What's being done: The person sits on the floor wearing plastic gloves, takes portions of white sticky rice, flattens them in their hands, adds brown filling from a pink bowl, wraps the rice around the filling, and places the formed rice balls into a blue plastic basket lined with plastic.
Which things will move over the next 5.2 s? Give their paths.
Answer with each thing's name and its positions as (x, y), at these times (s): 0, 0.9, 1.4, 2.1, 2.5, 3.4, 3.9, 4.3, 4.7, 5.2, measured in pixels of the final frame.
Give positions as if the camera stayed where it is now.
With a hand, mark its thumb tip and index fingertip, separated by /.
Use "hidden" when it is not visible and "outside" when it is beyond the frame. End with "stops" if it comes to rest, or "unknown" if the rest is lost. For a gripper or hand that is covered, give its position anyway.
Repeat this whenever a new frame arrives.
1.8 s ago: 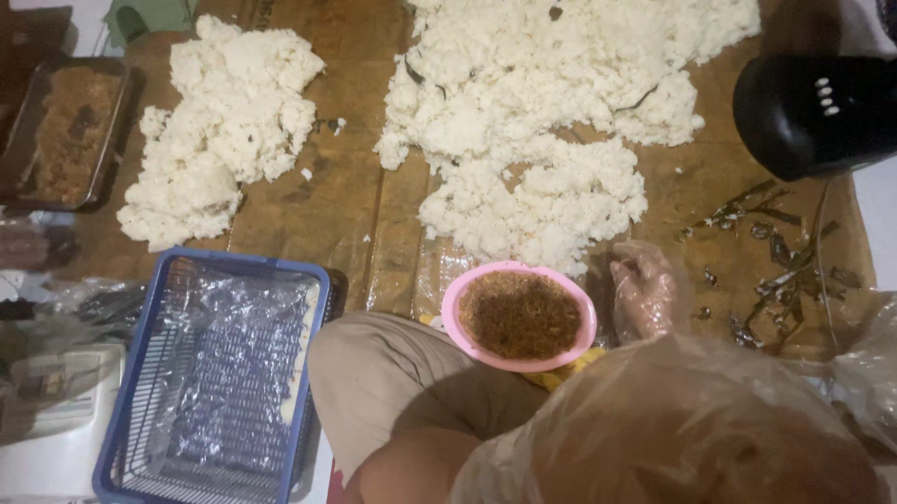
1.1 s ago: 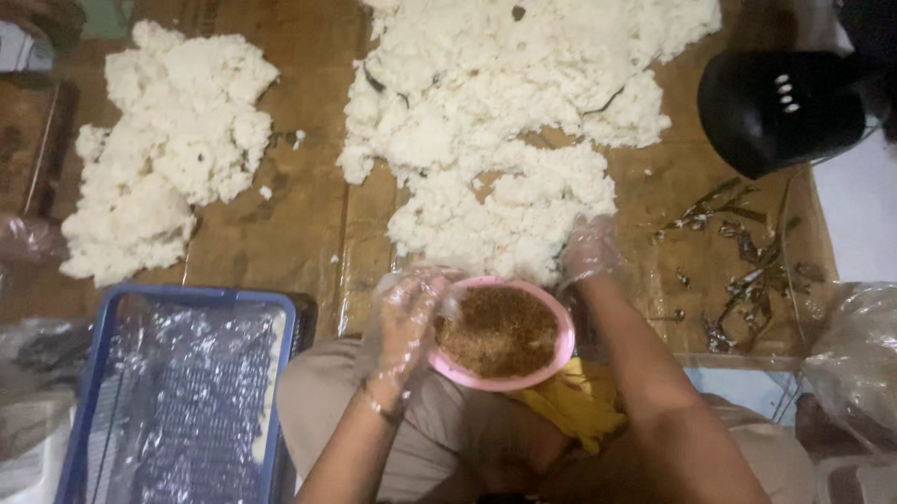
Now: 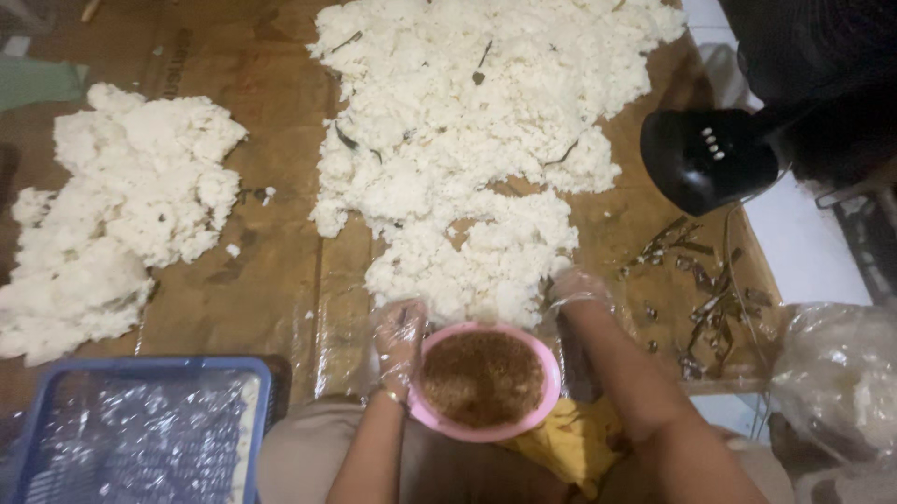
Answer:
white sticky rice ball: hidden (491, 406) (459, 364) (510, 370) (496, 361) (493, 335) (492, 322) hidden hidden hidden
left hand: (420, 309)/(421, 306) (481, 372)/(500, 361) (466, 351)/(460, 339) (516, 368)/(520, 338) (477, 333)/(485, 330) (466, 306)/(480, 308) (468, 299)/(485, 307) (493, 316)/(486, 302) (451, 337)/(452, 311) outside
right hand: (551, 293)/(560, 288) (491, 425)/(492, 384) (458, 428)/(458, 408) (521, 350)/(517, 345) (522, 366)/(511, 352) (497, 359)/(482, 340) (526, 329)/(519, 310) (509, 338)/(503, 324) (552, 281)/(555, 270) (567, 296)/(559, 290)

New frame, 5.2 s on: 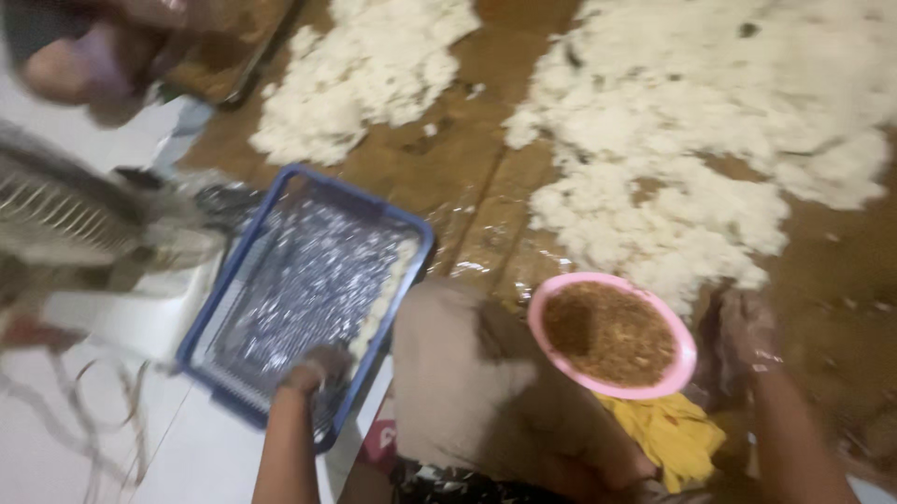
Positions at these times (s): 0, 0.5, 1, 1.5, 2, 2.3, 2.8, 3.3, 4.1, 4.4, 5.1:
white sticky rice ball: hidden hidden (676, 284) (590, 285) (587, 278) (612, 295) (638, 299) hidden hidden hidden hidden
left hand: (351, 359)/(352, 356) (490, 237)/(479, 208) (631, 254)/(636, 255) (566, 251)/(600, 256) (594, 280)/(589, 266) (606, 295)/(622, 274) (622, 282)/(642, 271) (620, 265)/(641, 292) (625, 241)/(638, 259) (644, 260)/(639, 271) (648, 270)/(650, 279)
right hand: (729, 298)/(721, 289) (722, 284)/(738, 265) (675, 309)/(679, 292) (610, 307)/(613, 283) (590, 355)/(593, 339) (631, 332)/(627, 308) (662, 301)/(653, 290) (633, 327)/(628, 289) (640, 305)/(637, 274) (634, 316)/(629, 288) (647, 310)/(643, 279)

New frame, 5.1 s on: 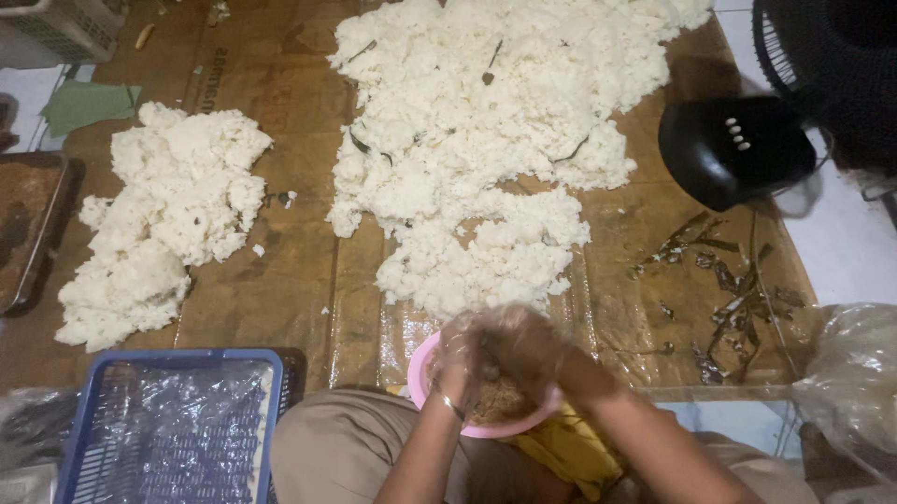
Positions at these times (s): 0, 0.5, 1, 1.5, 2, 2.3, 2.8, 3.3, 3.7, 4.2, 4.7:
white sticky rice ball: hidden hidden hidden hidden hidden hidden (447, 309) (417, 352) (413, 340) (448, 381) (461, 385)
left hand: (479, 310)/(487, 315) (406, 348)/(407, 331) outside (239, 417)/(214, 402) (434, 308)/(434, 297) (442, 324)/(460, 317) (409, 311)/(409, 293) (411, 330)/(430, 316) (421, 338)/(416, 324) (438, 356)/(447, 334) (447, 366)/(457, 339)
right hand: (495, 344)/(483, 317) (543, 284)/(546, 257) (545, 324)/(550, 294) (537, 307)/(547, 289) (552, 320)/(543, 298) (471, 332)/(465, 303) (448, 302)/(439, 298) (414, 383)/(411, 339) (427, 406)/(435, 378) (461, 379)/(456, 368) (493, 396)/(491, 387)

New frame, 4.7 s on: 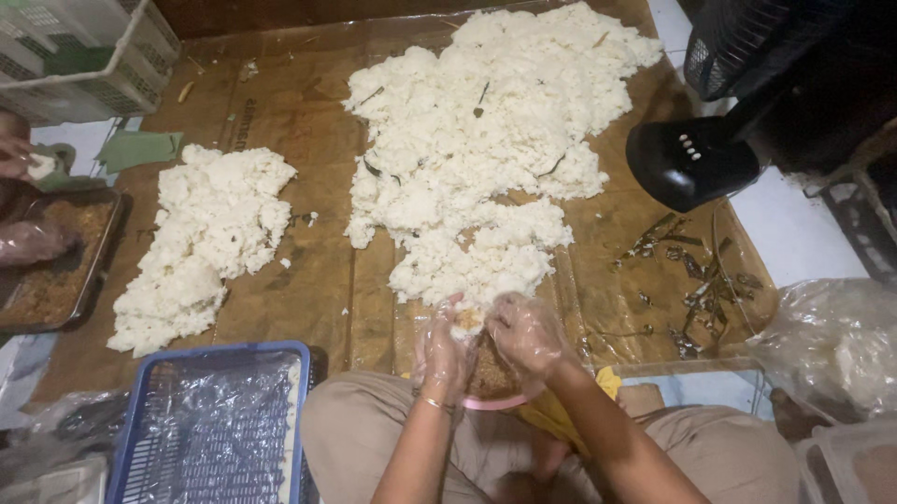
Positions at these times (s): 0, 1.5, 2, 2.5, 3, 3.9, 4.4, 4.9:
white sticky rice ball: (467, 321) hidden (469, 259) hidden hidden hidden hidden hidden
left hand: (455, 311)/(462, 293) (461, 280)/(493, 290) (452, 262)/(474, 261) (479, 265)/(479, 268) (474, 259)/(489, 275) (220, 464)/(205, 469) (283, 494)/(280, 491) (316, 351)/(306, 358)
right hand: (490, 320)/(489, 316) (473, 311)/(464, 296) (468, 266)/(464, 256) (470, 282)/(467, 275) (483, 272)/(476, 274) (526, 278)/(522, 273) (550, 284)/(549, 282) (552, 290)/(553, 288)

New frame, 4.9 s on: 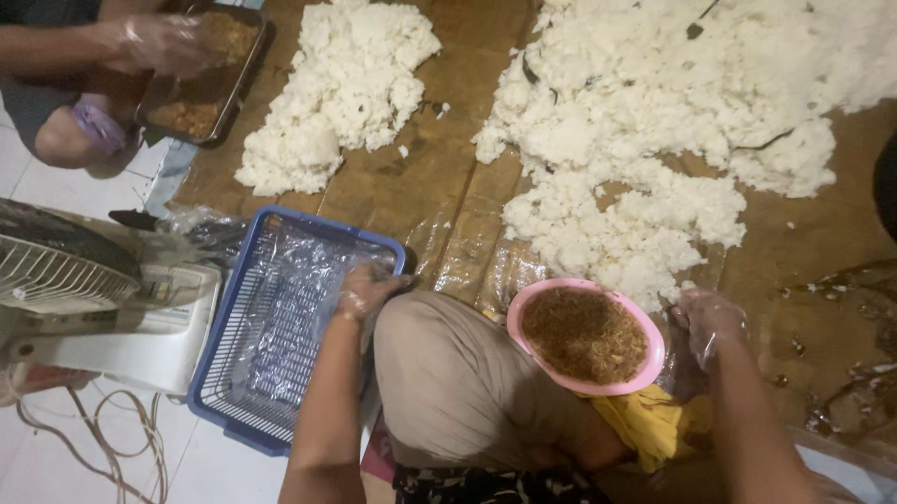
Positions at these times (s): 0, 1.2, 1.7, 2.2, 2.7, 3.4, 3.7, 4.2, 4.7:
blue plastic basket lined with plastic: (297, 333) (318, 303) (327, 291) stops
white sticky rice ball: hidden hidden (698, 303) (579, 297) (548, 279) (562, 288) (591, 288) (582, 295) (594, 284)
left hand: (403, 278)/(391, 278) (367, 394)/(367, 368) (390, 381)/(377, 370) (551, 256)/(579, 259) (550, 270)/(554, 266) (570, 272)/(569, 267) (593, 283)/(569, 271) (582, 290)/(595, 272) (586, 287)/(595, 263)
right hand: (683, 309)/(684, 305) (678, 313)/(680, 308) (699, 301)/(698, 317) (579, 306)/(581, 296) (561, 355)/(568, 347) (699, 326)/(701, 329) (607, 361)/(596, 354) (604, 320)/(595, 309) (615, 297)/(604, 293)

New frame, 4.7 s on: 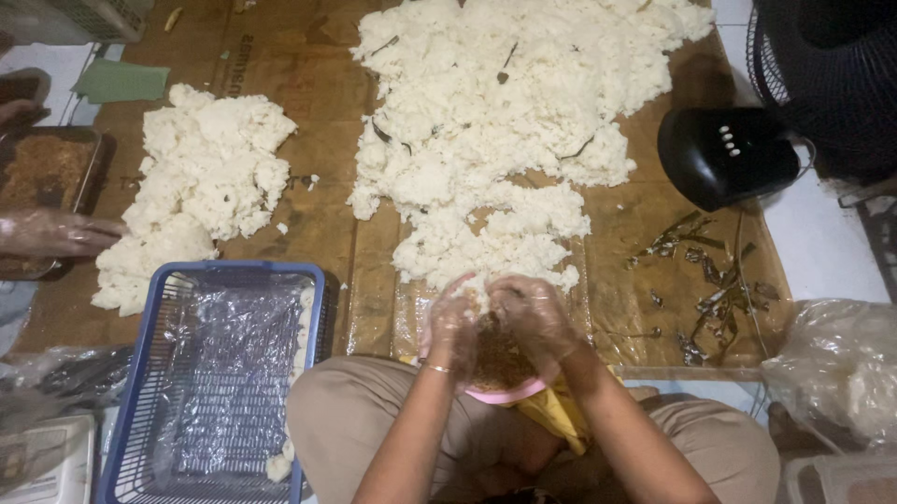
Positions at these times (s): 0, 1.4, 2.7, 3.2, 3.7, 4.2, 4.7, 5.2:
white sticky rice ball: (476, 293) hidden hidden hidden hidden (257, 463) stops
white sticky rice ball: hidden hidden hidden hidden hidden hidden (473, 308) (455, 300)
left hand: (473, 297)/(475, 275) (471, 285)/(492, 289) (494, 302)/(500, 284) (257, 347)/(246, 357) (273, 441)/(260, 451) (403, 276)/(396, 263) (461, 282)/(489, 285) (460, 294)/(455, 286)
right hand: (494, 297)/(484, 296) (500, 272)/(486, 279) (500, 316)/(491, 310) (520, 282)/(510, 268) (554, 280)/(553, 268) (558, 286)/(547, 277) (475, 323)/(471, 297) (498, 330)/(494, 327)

